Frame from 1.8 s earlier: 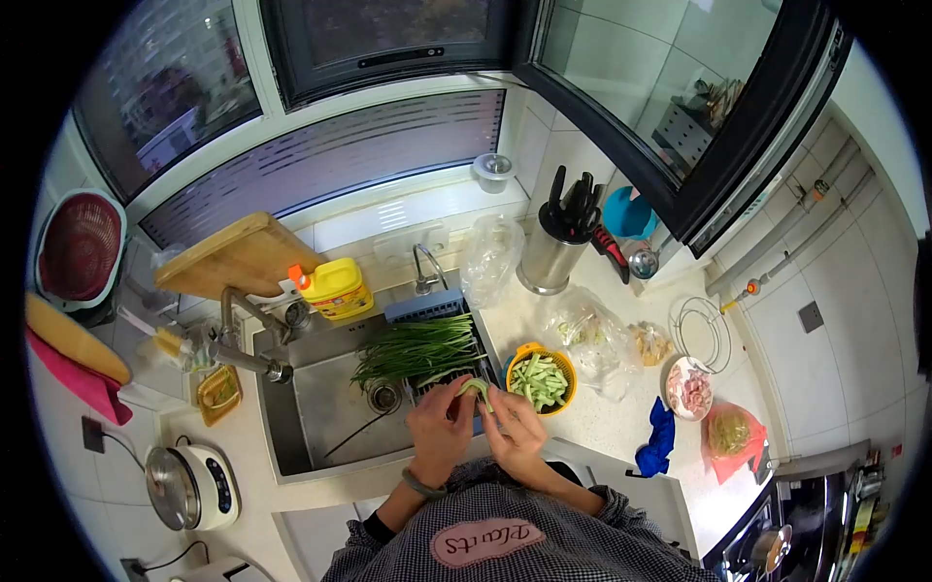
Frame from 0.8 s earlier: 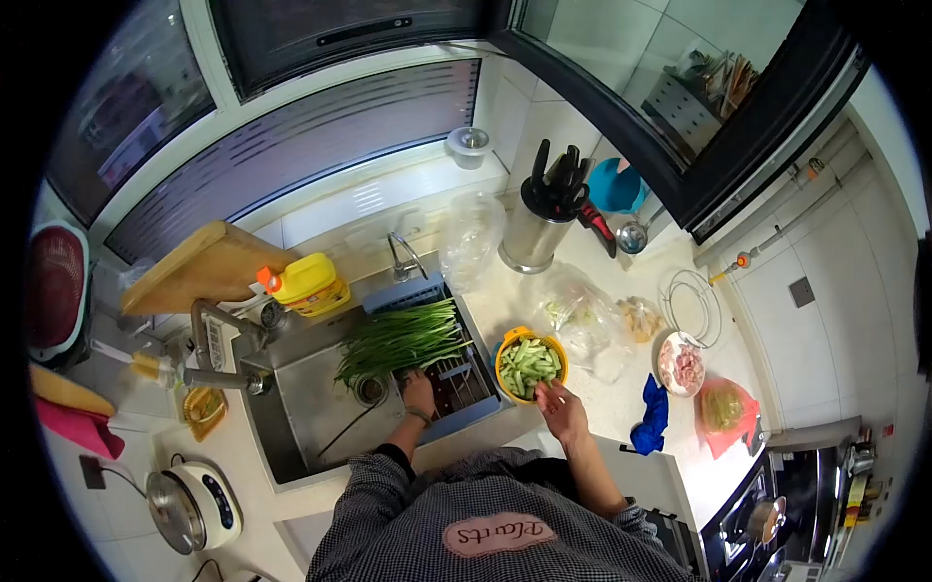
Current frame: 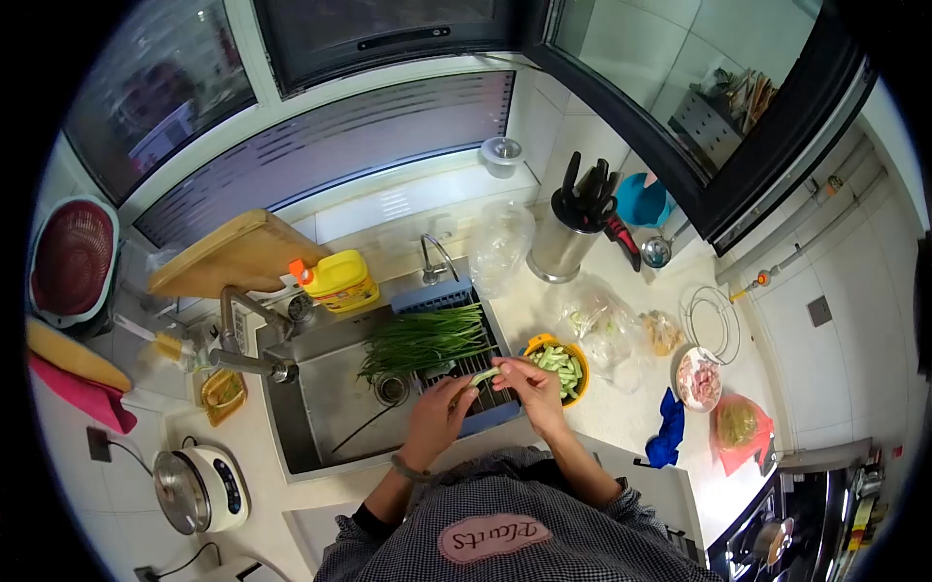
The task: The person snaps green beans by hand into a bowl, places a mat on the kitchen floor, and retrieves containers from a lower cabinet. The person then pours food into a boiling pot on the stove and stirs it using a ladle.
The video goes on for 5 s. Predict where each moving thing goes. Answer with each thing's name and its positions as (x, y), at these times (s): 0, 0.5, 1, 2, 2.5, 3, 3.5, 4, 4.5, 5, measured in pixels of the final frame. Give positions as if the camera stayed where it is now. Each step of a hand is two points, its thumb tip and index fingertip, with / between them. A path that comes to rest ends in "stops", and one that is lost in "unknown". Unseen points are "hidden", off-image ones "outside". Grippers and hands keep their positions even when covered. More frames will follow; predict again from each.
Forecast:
long green bean: (482, 377) (476, 382) (492, 390) (509, 390) (509, 390) (502, 393) (494, 402) (442, 406) (383, 398) (367, 397)
left hand: (476, 397)/(472, 381) (471, 383)/(466, 377) (479, 398)/(482, 385) (498, 395)/(500, 385) (495, 395)/(496, 383) (497, 401)/(501, 384) (492, 397)/(494, 381) (423, 378)/(429, 364) (357, 379)/(361, 360) (345, 379)/(346, 361)
right hand: (505, 367)/(494, 366) (482, 410)/(484, 394) (511, 394)/(498, 389) (510, 402)/(497, 400) (522, 385)/(505, 385) (555, 361)/(543, 353) (521, 388)/(518, 377) (490, 411)/(489, 409) (409, 402)/(404, 394) (405, 408)/(412, 397)

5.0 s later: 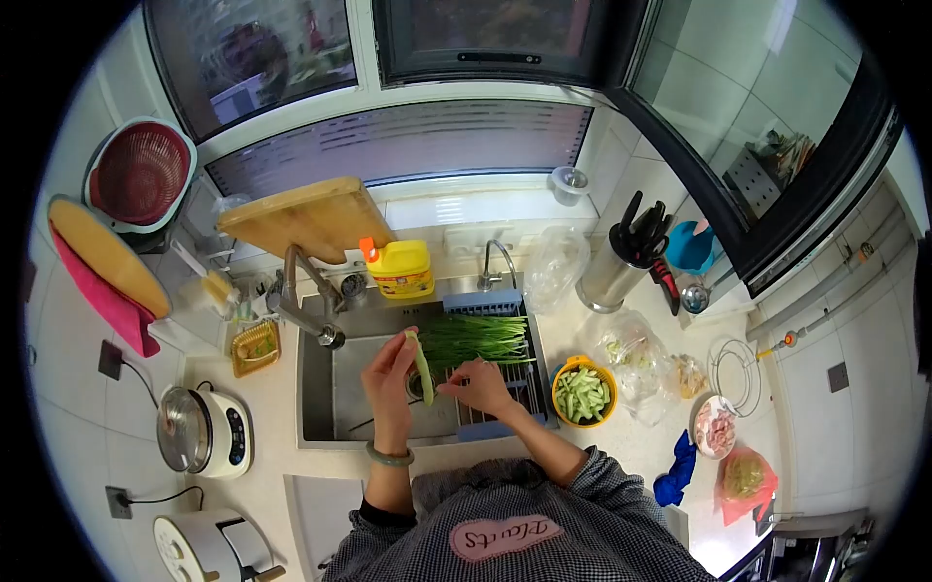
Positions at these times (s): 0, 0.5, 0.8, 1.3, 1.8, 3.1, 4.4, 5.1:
long green bean: (422, 367) (428, 367) (437, 366) (486, 350) (482, 378) (525, 382) hidden hidden
clear plastic bag with bean scraps: (632, 361) (632, 361) (632, 361) (632, 361) (632, 361) (632, 361) (632, 361) (663, 331)
left hand: (407, 344)/(409, 330) (417, 344)/(419, 331) (433, 349)/(435, 336) (469, 368)/(472, 358) (476, 368)/(475, 359) (514, 390)/(512, 380) (571, 407)/(561, 389) (454, 437)/(455, 433)
right hand: (444, 393)/(453, 385) (443, 400)/(443, 373) (447, 367)/(441, 354) (497, 352)/(488, 341) (486, 393)/(487, 377) (535, 384)/(542, 379) (618, 397)/(618, 395) (732, 360)/(722, 352)

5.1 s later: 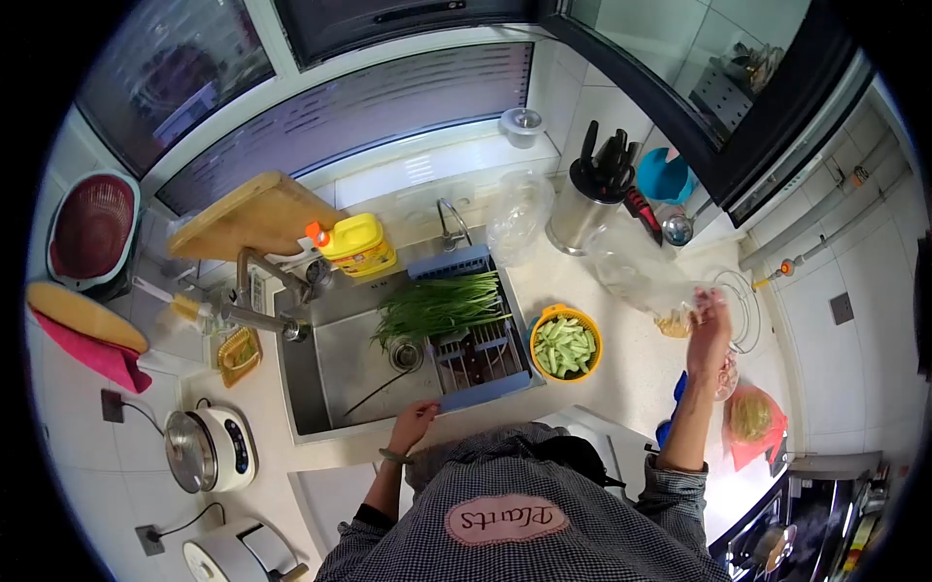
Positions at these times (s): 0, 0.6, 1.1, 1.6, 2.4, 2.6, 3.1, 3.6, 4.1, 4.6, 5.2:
clear plastic bag with bean scraps: (641, 271) (676, 343) (620, 392) (553, 424) (547, 406) (540, 403) (541, 403) (537, 405) (546, 413) (535, 420) (464, 375)
single green chive stalk: (374, 391) (374, 391) (374, 391) (388, 380) (400, 383) (403, 384) (413, 387) (423, 390) (431, 392) (406, 399) (362, 410)
left hand: (436, 409)/(437, 405) (436, 398)/(436, 392) (363, 403)/(355, 399) (367, 382)/(365, 384) (428, 403)/(436, 385) (419, 367)/(420, 354) (391, 355)/(388, 343) (417, 410)/(429, 404) (417, 405)/(424, 397) (397, 421)/(398, 416) (373, 405)/(373, 400)
right hand: (722, 299)/(709, 290) (796, 350)/(780, 308) (786, 461)/(795, 401) (670, 486)/(676, 458) (640, 471)/(643, 448) (634, 474)/(635, 447) (632, 473)/(631, 446) (630, 476)/(632, 450) (632, 480)/(636, 457) (621, 481)/(621, 456) (555, 447)/(549, 399)

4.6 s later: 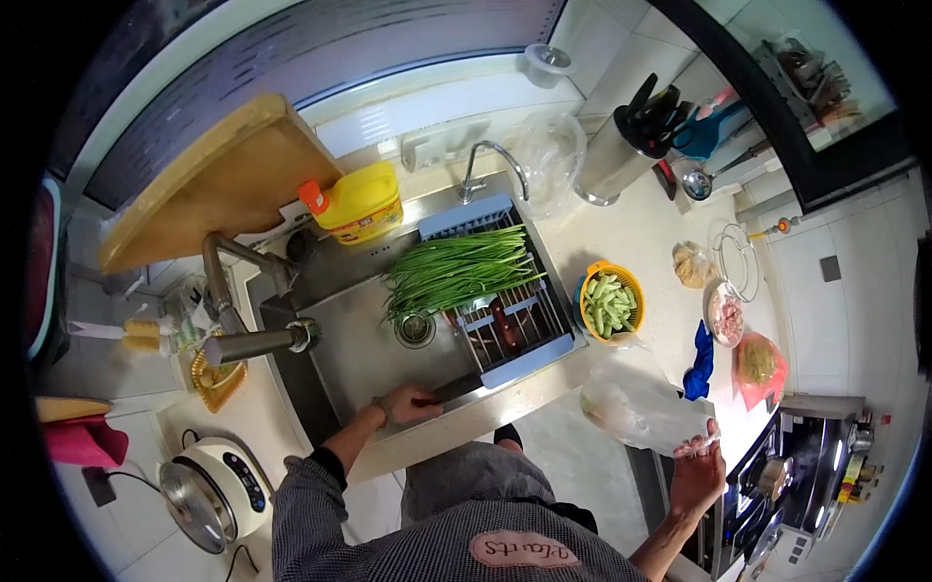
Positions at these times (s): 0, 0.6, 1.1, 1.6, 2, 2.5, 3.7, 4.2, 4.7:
clear plastic bag with bean scraps: (641, 400) (617, 381) (542, 359) (578, 377) (600, 391) (612, 381) (715, 422) (522, 387) (524, 385)
empty clear plastic bag: (548, 163) (548, 163) (548, 163) (548, 163) (548, 163) (548, 163) (554, 327) (504, 406) (512, 428)
single green chive stalk: (431, 382) (402, 415) (484, 399) (576, 375) (608, 381) hidden hidden hidden hidden
left hand: (436, 413)/(430, 405) (411, 404)/(408, 397) (549, 363)/(545, 360) (542, 375)/(545, 363) (515, 376)/(513, 352) (611, 265)/(598, 247) (575, 285)/(536, 295) (504, 361)/(491, 364) (536, 425)/(526, 412)
right hand: (722, 444)/(712, 420) (726, 437)/(702, 389) (664, 422)/(636, 390) (682, 420)/(668, 394) (653, 416)/(676, 378) (637, 366)/(623, 366) (757, 411)/(749, 388) (551, 387)/(545, 379) (513, 401)/(511, 390)

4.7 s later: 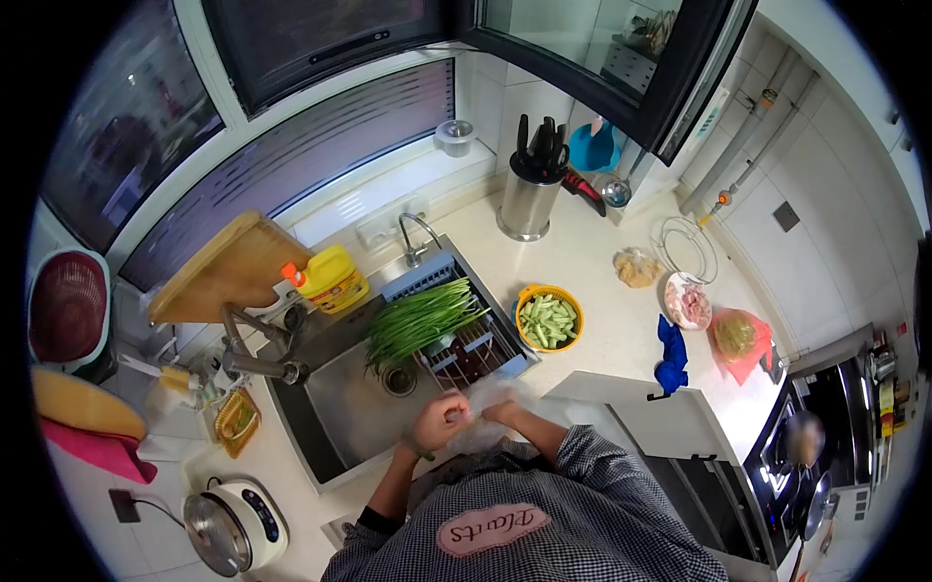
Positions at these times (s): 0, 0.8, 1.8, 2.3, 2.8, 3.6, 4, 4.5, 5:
empty clear plastic bag: (467, 434) (478, 396) (496, 235) (505, 225) stops
blue cloth: (671, 356) (671, 356) (671, 356) (671, 356) (671, 351) (581, 399) (668, 376) (698, 366) (698, 366)
left hand: (474, 419)/(464, 410) (430, 355)/(431, 347) (449, 148)/(458, 142) (484, 255)/(480, 212) (456, 395)/(449, 376) (605, 377)/(598, 366) (509, 365)/(513, 357) (434, 317)/(435, 316) (436, 317)/(433, 319)
right hand: (484, 422)/(483, 414) (526, 393)/(519, 389) (595, 222)/(590, 202) (579, 360)/(579, 339) (662, 360)/(677, 350) (609, 380)/(583, 386) (699, 366)/(683, 358) (696, 398)/(690, 399) (633, 480)/(630, 479)

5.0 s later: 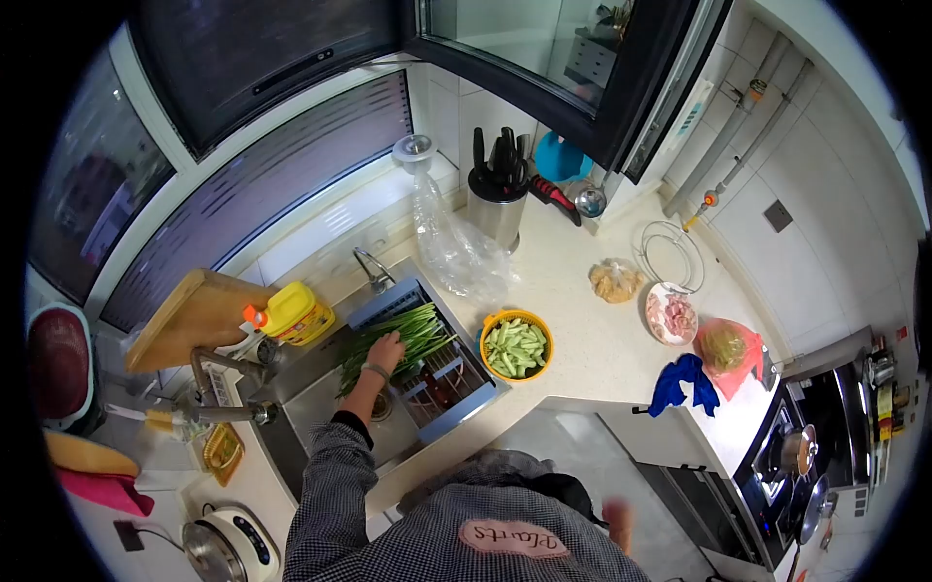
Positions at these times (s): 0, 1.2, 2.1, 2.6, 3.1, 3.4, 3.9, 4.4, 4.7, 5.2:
left hand: (401, 347)/(398, 349) (439, 260)/(437, 241) (478, 527)/(482, 525) (508, 515)/(504, 507) (578, 545)/(572, 538) (634, 551)/(628, 544) outside outside outside outside
right hand: (615, 499)/(612, 497) (590, 521)/(584, 520) outside outside outside outside outside outside outside outside

